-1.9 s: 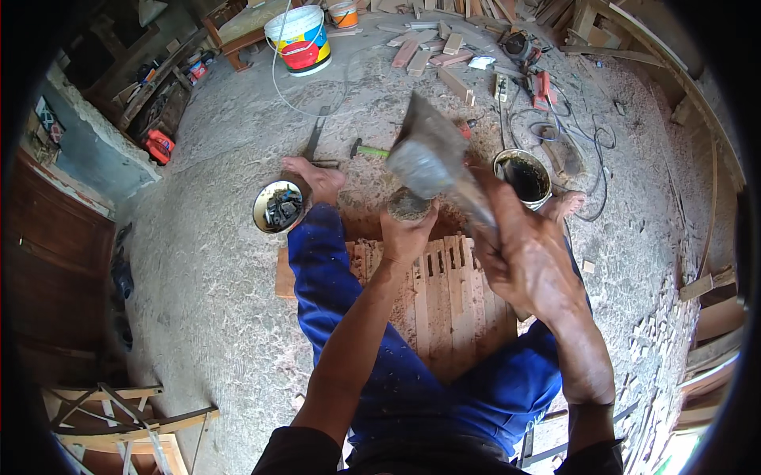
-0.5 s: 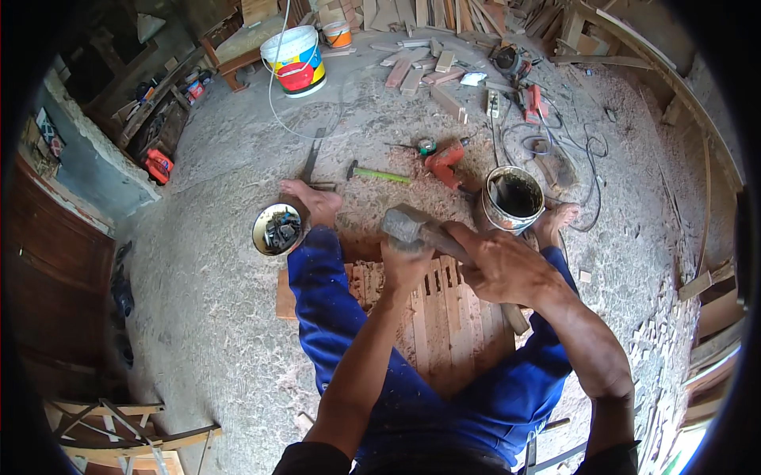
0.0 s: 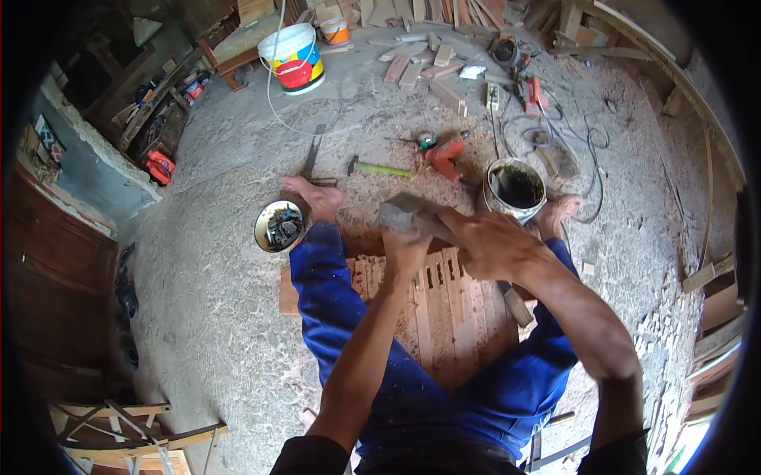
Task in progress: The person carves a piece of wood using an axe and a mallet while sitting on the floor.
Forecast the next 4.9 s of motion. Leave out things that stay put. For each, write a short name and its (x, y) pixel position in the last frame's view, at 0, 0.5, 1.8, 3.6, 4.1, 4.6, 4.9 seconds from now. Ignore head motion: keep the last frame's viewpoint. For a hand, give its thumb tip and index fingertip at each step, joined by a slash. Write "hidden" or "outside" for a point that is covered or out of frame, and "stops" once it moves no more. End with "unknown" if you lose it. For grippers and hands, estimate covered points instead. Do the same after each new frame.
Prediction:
short axe with wooden handle: (428, 222) (422, 214) (443, 296) (699, 103) (482, 286) (476, 310) (478, 312)
chisel with round battered wooden handle: (408, 239) (404, 234) (357, 259) (413, 261) (419, 245) (408, 262) (345, 261)
left hand: (425, 222)/(422, 212) (428, 218)/(421, 213) (393, 240)/(377, 247) (439, 263)/(426, 258) (445, 242)/(434, 241) (432, 254)/(419, 261) (390, 247)/(372, 246)
right hand: (470, 249)/(446, 215) (469, 229)/(447, 199) (459, 318)/(460, 309) (539, 152)/(538, 123) (476, 316)/(487, 282) (472, 343)/(468, 328) (475, 343)/(470, 327)

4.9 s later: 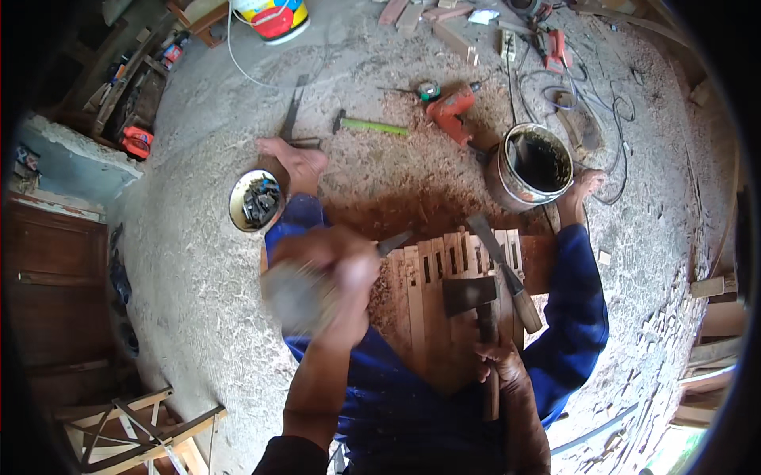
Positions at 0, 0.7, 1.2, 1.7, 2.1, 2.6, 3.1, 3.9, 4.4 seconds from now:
short axe with wooden handle: (485, 311) (486, 308) (486, 307) (484, 309) (497, 292) (504, 253) (443, 173) (430, 227) (487, 49)
chisel with round battered wooden handle: (315, 287) (395, 225) (393, 224) (392, 221) (398, 217) (401, 219) (399, 198) (411, 235) (407, 194)
left hand: (377, 267)/(352, 265) (431, 215)/(418, 227) (427, 210)/(419, 221) (428, 210)/(416, 214) (429, 215)/(421, 214) (436, 217)/(421, 206) (430, 200)/(421, 194) (445, 214)/(433, 196) (437, 200)/(426, 187)
right hand: (478, 349)/(475, 326) (476, 344)/(474, 320) (478, 345)/(476, 321) (474, 345)/(473, 320) (490, 330)/(508, 287) (525, 320)/(543, 242) (516, 283)/(518, 175) (490, 275)/(465, 227) (513, 199)/(500, 107)

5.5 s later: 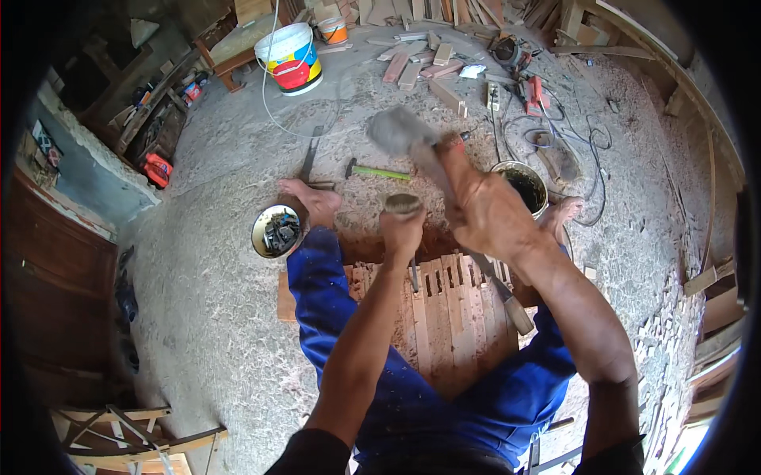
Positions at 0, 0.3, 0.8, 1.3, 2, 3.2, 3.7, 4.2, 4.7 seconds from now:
short axe with wooden handle: (422, 152) (477, 271) (470, 321) (478, 320) (474, 316) (437, 278) (448, 245) (471, 318) (467, 321)
chisel with round battered wooden handle: (404, 216) (405, 228) (397, 227) (405, 225) (400, 226) (410, 286) (409, 270) (415, 282) (336, 225)
left hand: (414, 214)/(413, 213) (423, 214)/(416, 219) (409, 201)/(405, 208) (417, 199)/(412, 203) (431, 221)/(420, 231) (443, 270)/(433, 252) (436, 272)/(428, 263) (442, 273)/(430, 278) (393, 217)/(383, 220)
right hand: (459, 221)/(440, 179) (476, 309)/(481, 277) (465, 357)/(464, 340) (471, 354)/(471, 334) (471, 347)/(468, 331) (476, 323)/(461, 275) (487, 315)/(485, 266) (461, 355)/(467, 335) (466, 355)/(463, 337)

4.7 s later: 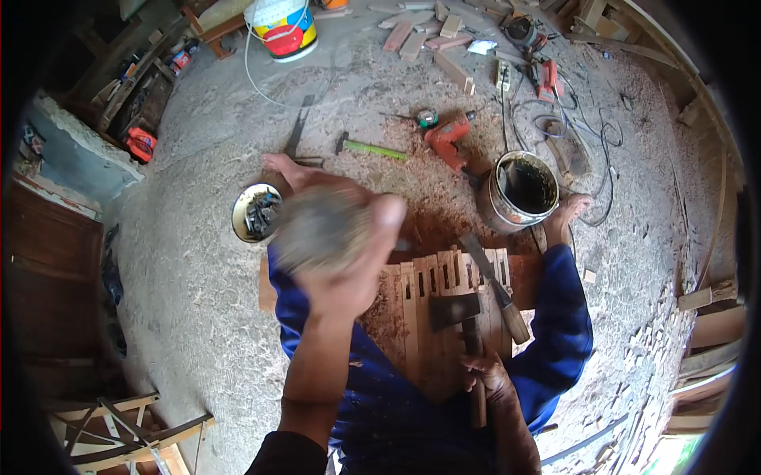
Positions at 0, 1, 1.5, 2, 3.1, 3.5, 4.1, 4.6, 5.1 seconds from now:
short axe with wooden handle: (468, 324) (472, 322) (471, 321) (429, 256) (612, 77) (428, 238) (441, 254) (431, 249) (656, 51)
chisel with round battered wooden handle: (326, 233) (403, 226) (407, 229) (401, 257) (402, 208) (401, 230) (421, 266) (404, 256) (409, 208)
left hand: (400, 227)/(386, 228) (436, 219)/(424, 231) (440, 223)/(430, 234) (437, 243)/(426, 221) (430, 211)/(422, 209) (425, 207)/(423, 199) (438, 227)/(432, 224) (441, 237)/(438, 224) (433, 206)/(426, 202)
right hand: (464, 361)/(463, 340) (465, 358)/(463, 333) (460, 358)/(462, 332) (492, 319)/(474, 261) (567, 188)/(588, 55) (481, 302)/(468, 232) (489, 309)/(475, 246) (476, 296)/(466, 255) (559, 132)/(590, 31)

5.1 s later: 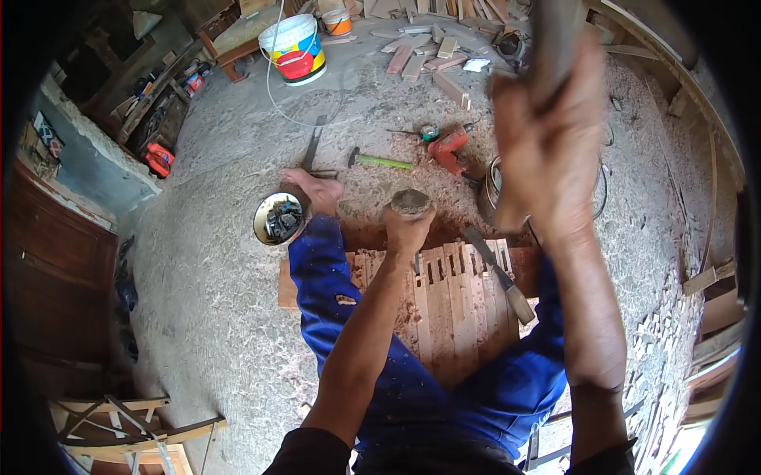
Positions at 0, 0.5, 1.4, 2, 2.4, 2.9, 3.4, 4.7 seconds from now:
short axe with wooden handle: (554, 36) (519, 36) (475, 252) (468, 304) (473, 303) (473, 301) (474, 300) (494, 289)
chisel with round battered wooden handle: (410, 207) (407, 202) (406, 205) (399, 216) (398, 196) (397, 195) (401, 209) (420, 213)
left hand: (430, 203)/(424, 200) (431, 197)/(425, 198) (420, 192)/(420, 197) (416, 199)/(411, 201) (431, 191)/(420, 191) (427, 189)/(418, 192) (429, 205)/(420, 212) (445, 208)/(436, 211)
right hand: (501, 108)/(506, 38) (504, 119)/(514, 51) (480, 290)/(485, 251) (467, 337)/(465, 322) (471, 334)/(468, 320) (471, 331)/(469, 316) (471, 332)/(469, 317) (479, 329)/(487, 299)

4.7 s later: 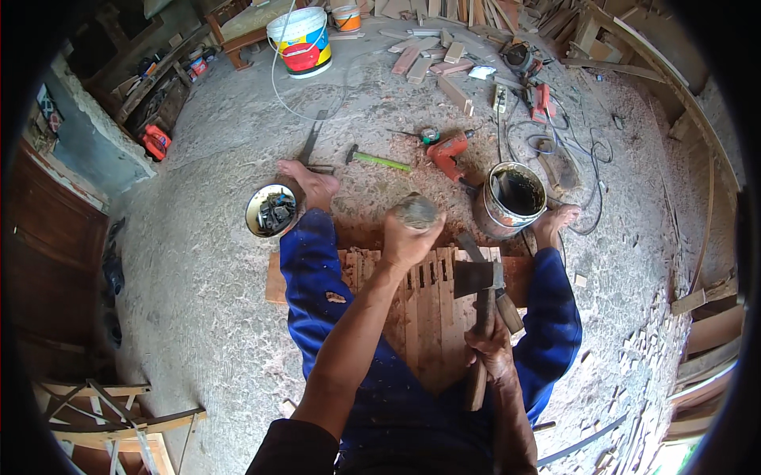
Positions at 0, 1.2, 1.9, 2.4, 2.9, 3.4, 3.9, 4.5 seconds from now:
short axe with wooden handle: (485, 296) (486, 135) (423, 225) (607, 195) (505, 168) (415, 219) (464, 279) (460, 305)
chisel with round battered wooden handle: (416, 215) (402, 214) (402, 247) (414, 239) (403, 220) (387, 228) (400, 209) (392, 204)
left hand: (442, 211)/(432, 214) (428, 215)/(419, 208) (426, 248)/(416, 223) (439, 235)/(430, 230) (427, 217)/(420, 216) (409, 206)/(405, 194) (415, 190)/(411, 194) (421, 211)/(414, 198)
right hand: (467, 336)/(477, 306) (483, 230)/(488, 159) (474, 281)/(461, 223) (519, 238)/(570, 172) (496, 239)/(535, 157) (455, 271)/(445, 218) (460, 313)/(471, 278) (454, 339)/(456, 322)

